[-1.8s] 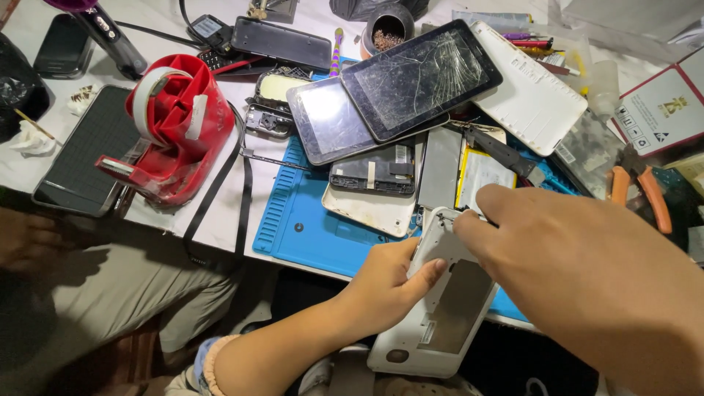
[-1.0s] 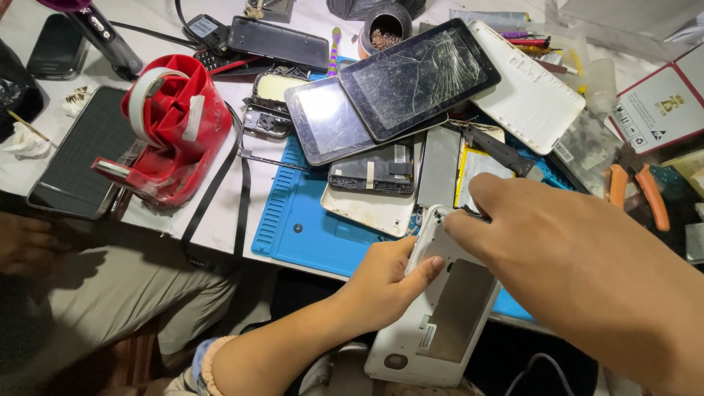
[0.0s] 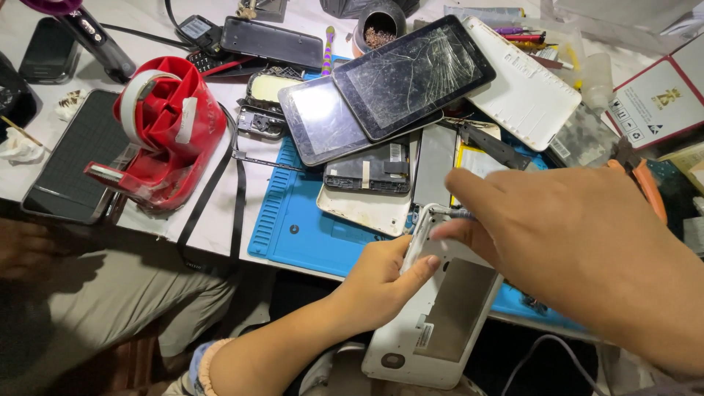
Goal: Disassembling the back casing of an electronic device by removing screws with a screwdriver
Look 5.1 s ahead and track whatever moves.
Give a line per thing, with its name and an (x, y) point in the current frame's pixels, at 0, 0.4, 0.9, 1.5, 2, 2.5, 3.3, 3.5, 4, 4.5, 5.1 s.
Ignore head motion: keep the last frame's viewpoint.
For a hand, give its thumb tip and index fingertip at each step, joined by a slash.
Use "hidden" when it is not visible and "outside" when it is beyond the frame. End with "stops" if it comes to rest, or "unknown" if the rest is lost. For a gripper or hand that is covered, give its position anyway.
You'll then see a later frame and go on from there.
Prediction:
small precision screwdriver: (462, 215) (459, 215) (459, 225) (465, 230) (488, 235) (448, 225) (461, 224) (465, 224) (474, 223) (469, 250) (492, 252)
left hand: (435, 257)/(413, 276) (431, 256)/(431, 268) (433, 258)/(429, 270) (437, 265)/(442, 266) (435, 263)/(431, 275) (436, 261)/(405, 279) (436, 256)/(402, 275) (435, 256)/(427, 273) (438, 257)/(432, 269) (436, 258)/(435, 265) (437, 258)/(439, 263)
right hand: (454, 225)/(493, 211) (467, 223)/(479, 205) (489, 243)/(506, 241) (497, 250)/(499, 240) (515, 260)/(496, 251) (455, 251)/(485, 242) (522, 245)/(437, 198) (514, 239)/(495, 235) (505, 235)/(522, 237) (483, 269)/(502, 260) (509, 277)/(488, 259)

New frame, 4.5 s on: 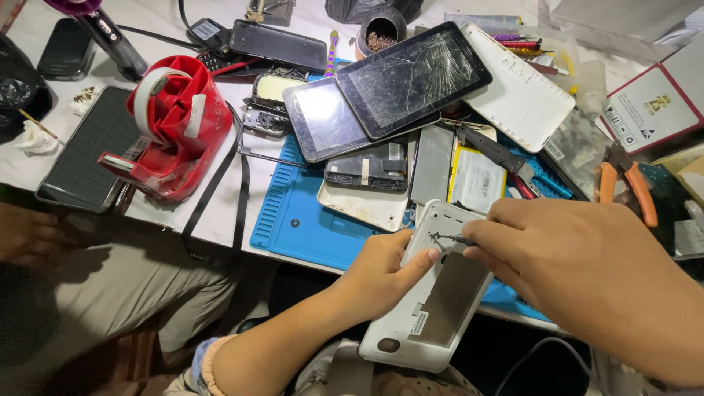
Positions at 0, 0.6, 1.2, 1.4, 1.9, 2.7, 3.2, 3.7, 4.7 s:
small precision screwdriver: (465, 241) (488, 244) (467, 250) (444, 239) (442, 235) hidden hidden (459, 232) hidden
left hand: (433, 250)/(433, 258) (434, 249)/(437, 256) (433, 248)/(426, 264) (432, 249)/(419, 267) (432, 247)/(420, 265) (429, 247)/(413, 263) (431, 246)/(420, 263) (432, 247)/(429, 256) (432, 247)/(422, 262)
right hand: (478, 260)/(497, 251) (503, 268)/(483, 251) (486, 266)/(466, 260) (463, 265)/(479, 257) (499, 256)/(487, 255) (479, 252)/(465, 242) (479, 244)/(463, 248) (491, 252)/(463, 245) (467, 274)/(463, 238)

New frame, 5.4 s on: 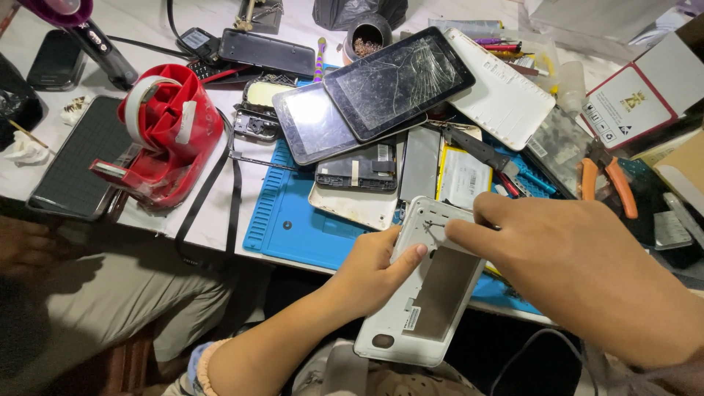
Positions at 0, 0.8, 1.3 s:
white tablet with exposed back: (424, 283) (459, 183) (441, 105)
small precision screwdriver: (442, 225) (549, 131) (553, 119)
left hand: (421, 246)/(422, 250) (412, 125)/(435, 132) (390, 69)/(421, 54)
right hand: (516, 244)/(478, 241) (546, 134)/(563, 116) (550, 131)/(559, 109)

